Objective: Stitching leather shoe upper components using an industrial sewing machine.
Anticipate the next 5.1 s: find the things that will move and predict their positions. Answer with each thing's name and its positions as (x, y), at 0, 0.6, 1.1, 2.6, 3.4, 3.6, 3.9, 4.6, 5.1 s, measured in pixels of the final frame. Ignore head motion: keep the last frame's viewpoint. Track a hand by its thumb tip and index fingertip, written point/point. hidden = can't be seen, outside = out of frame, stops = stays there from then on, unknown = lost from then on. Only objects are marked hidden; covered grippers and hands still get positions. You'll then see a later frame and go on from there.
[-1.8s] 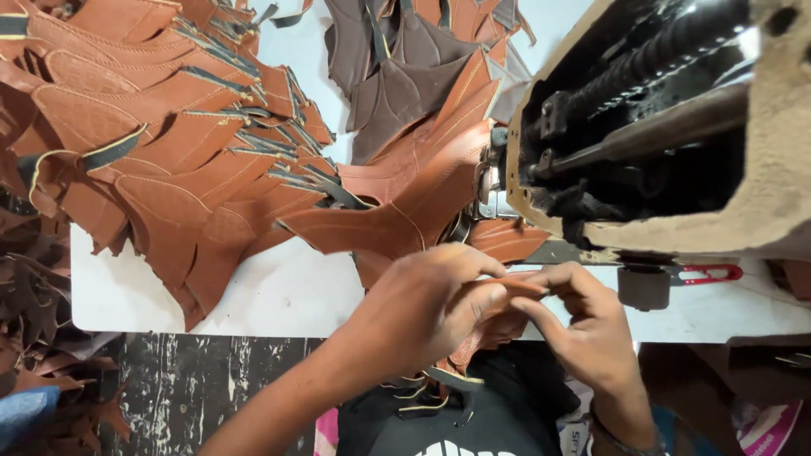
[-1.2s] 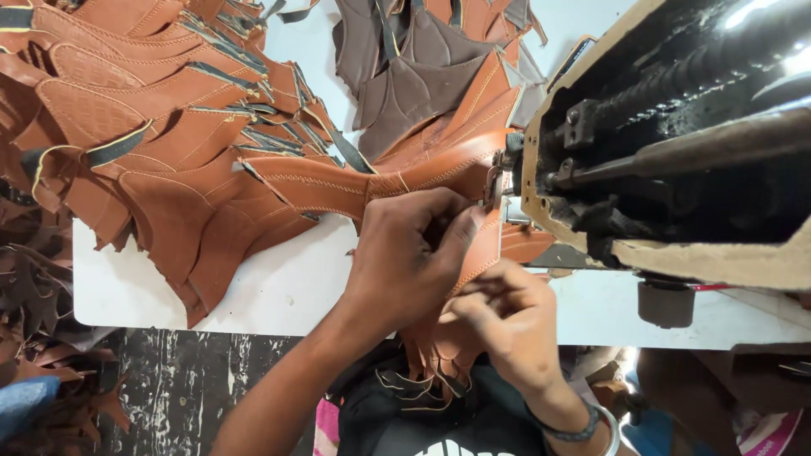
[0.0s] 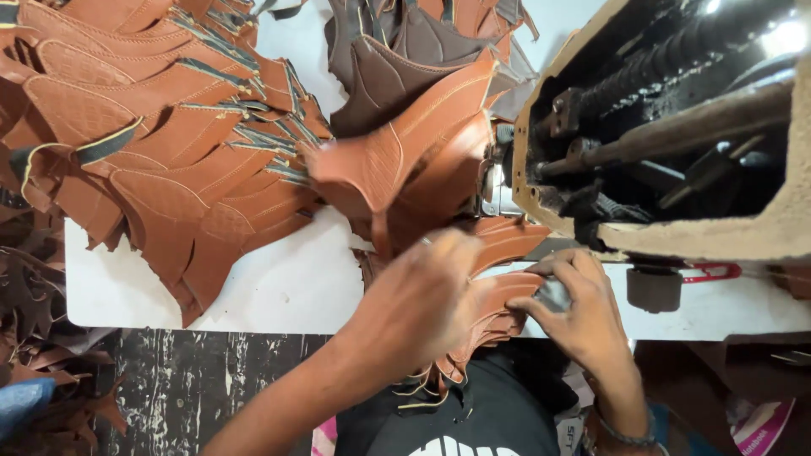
tan leather shoe upper: (488, 304) (467, 253) (463, 250) (406, 157) stops
tan leather shoe upper: hidden hidden hidden (494, 303) (457, 272) (457, 270) (459, 256) (425, 219) (403, 217)
tan leather shoe upper: hidden hidden hidden hidden hidden hidden hidden (443, 330) (486, 309)
left hand: (490, 284)/(479, 262) (471, 214)/(464, 219) (459, 205)/(458, 206) (479, 307)/(483, 288) (459, 218)/(456, 224) (460, 213)/(458, 217) (462, 203)/(455, 208) (470, 139)/(467, 136) (473, 292)/(468, 282)
right hand: (517, 302)/(535, 267) (474, 275)/(483, 266) (451, 283)/(462, 281) (515, 321)/(525, 278) (442, 313)/(456, 319) (437, 310)/(444, 311) (441, 296)/(447, 303) (444, 235)/(441, 233) (509, 319)/(523, 277)

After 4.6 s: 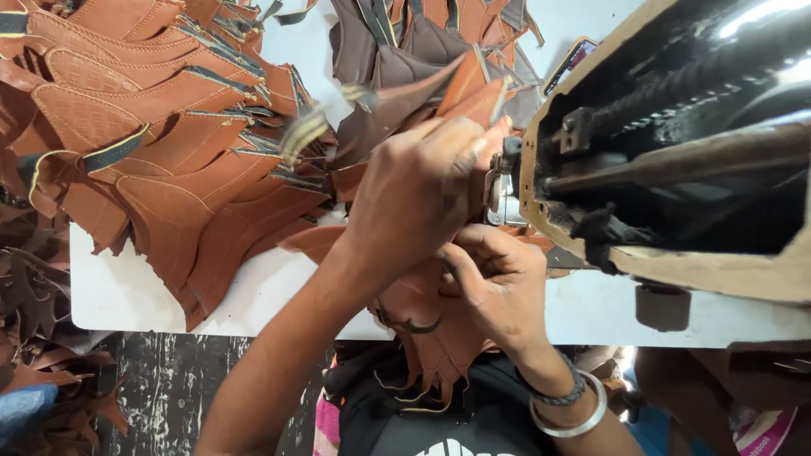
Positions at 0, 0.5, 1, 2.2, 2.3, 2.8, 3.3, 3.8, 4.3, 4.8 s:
tan leather shoe upper: (431, 234) (413, 135) stops
tan leather shoe upper: (446, 342) (490, 321) (491, 332) (467, 264) (467, 264) (468, 247) (457, 230) (445, 187) stops
tan leather shoe upper: hidden hidden hidden hidden hidden hidden (441, 346) (490, 330) (473, 276) (469, 261)
left hand: (476, 154)/(474, 152) (476, 304)/(471, 294) (492, 301)/(488, 297) (466, 221)/(466, 225) (467, 219)/(466, 225) (473, 197)/(472, 201) (467, 189)/(463, 164) (493, 311)/(483, 291) (479, 231)/(474, 241) (471, 216)/(466, 231)
right hand: (448, 246)/(445, 245) (512, 330)/(526, 288) (510, 328)/(523, 303) (435, 321)/(439, 316) (436, 320)/(441, 316) (436, 299)/(443, 301) (473, 285)/(475, 270) (513, 352)/(530, 321) (493, 278)/(499, 269) (433, 323)/(444, 319)

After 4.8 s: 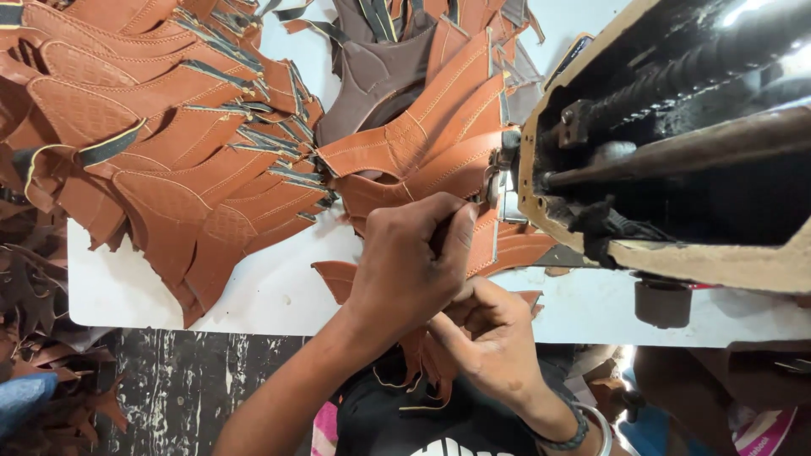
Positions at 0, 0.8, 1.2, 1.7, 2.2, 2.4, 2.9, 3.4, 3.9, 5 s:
tan leather shoe upper: (466, 253) (446, 215) (406, 160) stops
tan leather shoe upper: hidden (444, 335) (466, 339) (467, 307) (467, 259) (468, 257) (468, 236) (446, 237) (394, 182) (394, 182)
tan leather shoe upper: hidden hidden hidden hidden hidden hidden (443, 340) (443, 340) (469, 343) (454, 285)
left hand: (468, 207)/(463, 222) (470, 179)/(467, 157) (491, 302)/(473, 287) (484, 268)/(478, 261) (473, 209)/(462, 218) (475, 210)/(462, 220) (471, 189)/(471, 188) (475, 142)/(468, 132) (499, 275)/(479, 251) (467, 222)/(459, 234)
right hand: (429, 316)/(441, 312) (468, 282)/(475, 270) (509, 349)/(521, 304) (473, 320)/(509, 238) (437, 309)/(434, 314) (439, 305)/(436, 310) (438, 278)/(436, 287) (461, 277)/(464, 262) (504, 350)/(523, 303) (446, 311)/(451, 314)

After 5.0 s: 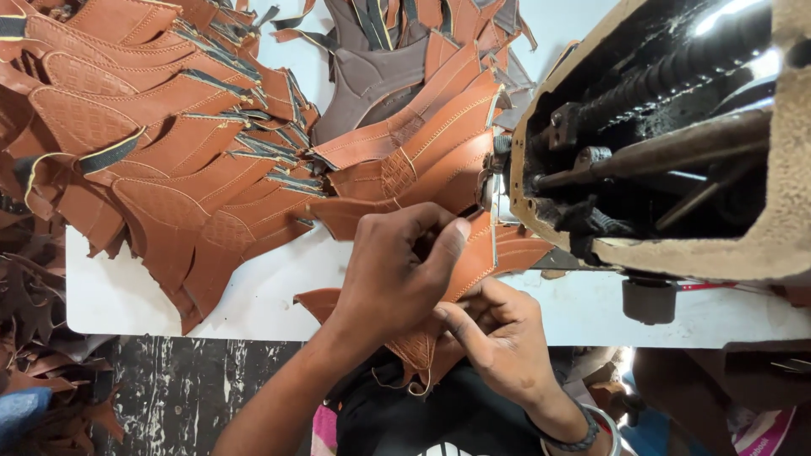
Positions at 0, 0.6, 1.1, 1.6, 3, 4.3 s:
tan leather shoe upper: (450, 285) (459, 244) (443, 225) (411, 154) stops
tan leather shoe upper: hidden (438, 341) (438, 341) (438, 341) (462, 284) (456, 237)
left hand: (461, 224)/(454, 235) (470, 183)/(463, 195) (466, 161)/(460, 159) (417, 237)/(393, 211) (481, 251)/(476, 240) (465, 189)/(457, 195)
right hand: (443, 311)/(448, 315) (441, 271)/(442, 277) (539, 211)/(545, 196) (551, 194)/(563, 164) (449, 343)/(444, 338) (429, 291)/(422, 287)

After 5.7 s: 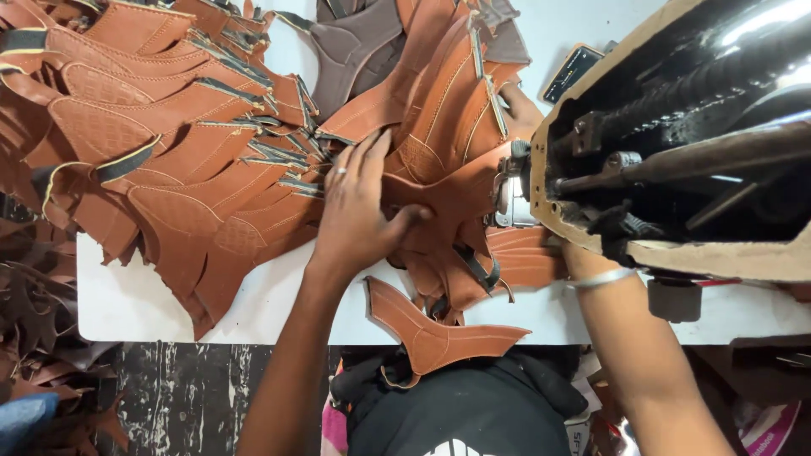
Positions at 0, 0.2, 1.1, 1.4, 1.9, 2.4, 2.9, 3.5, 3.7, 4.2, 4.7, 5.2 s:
tan leather shoe upper: (444, 215) (419, 197) (419, 197) (419, 197) (419, 197) (419, 197) (419, 197) (419, 197) (419, 197) (419, 197) (419, 197) hidden
tan leather shoe upper: (433, 339) (433, 339) (472, 286) (470, 285) (473, 265) (451, 229) (426, 210) stops
tan leather shoe upper: hidden hidden hidden hidden hidden (508, 260) (537, 298) (494, 305) (480, 291) (483, 275) (485, 254) (462, 239)
left hand: (435, 219)/(381, 131) (411, 239)/(374, 194) (482, 251)/(472, 255) (478, 238)/(470, 243) (477, 221)/(471, 221) (493, 168)/(483, 178) (523, 293)/(519, 271) (505, 277)/(503, 280) (493, 248)/(490, 250) (488, 231)/(483, 234) (489, 205)/(489, 210) (492, 167)/(488, 175)
right hand: (558, 216)/(559, 199) (560, 229)/(559, 207) (477, 319)/(481, 314) (452, 329)/(458, 336) (451, 308)/(453, 314) (500, 285)/(507, 270) (548, 313)/(570, 301) (508, 303)/(514, 295) (502, 275)/(498, 270) (444, 341)/(451, 330) (439, 317)/(440, 311) (452, 282)/(449, 277)

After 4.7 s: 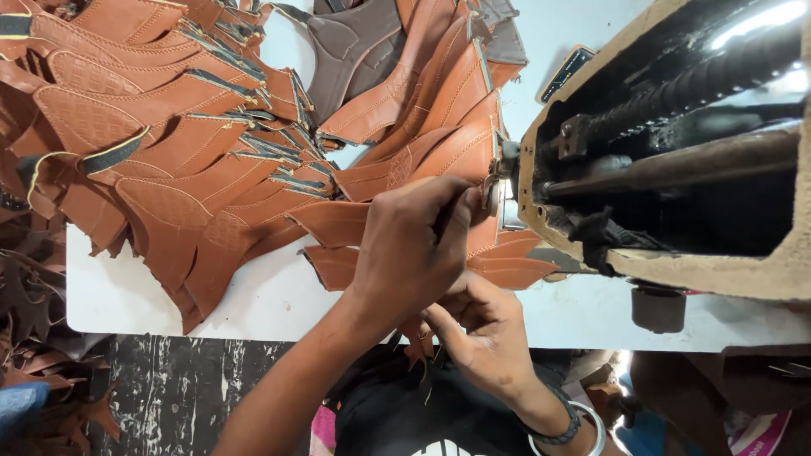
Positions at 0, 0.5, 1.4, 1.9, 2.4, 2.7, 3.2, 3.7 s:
tan leather shoe upper: (466, 243) (441, 227) (475, 289) (472, 267) (478, 260) (490, 254) stops
left hand: (472, 193)/(473, 198) (475, 153)/(473, 162) (467, 282)/(450, 252) (445, 273)/(430, 251) (443, 274)/(428, 257) (471, 270)/(455, 247) (522, 293)/(513, 257) (567, 272)/(539, 273)
right hand: (425, 308)/(426, 302) (439, 273)/(437, 268) (657, 324)/(652, 304) (559, 257)/(549, 248) (592, 280)/(600, 269) (606, 293)/(605, 272) (611, 258)/(612, 248) (633, 298)/(647, 293)

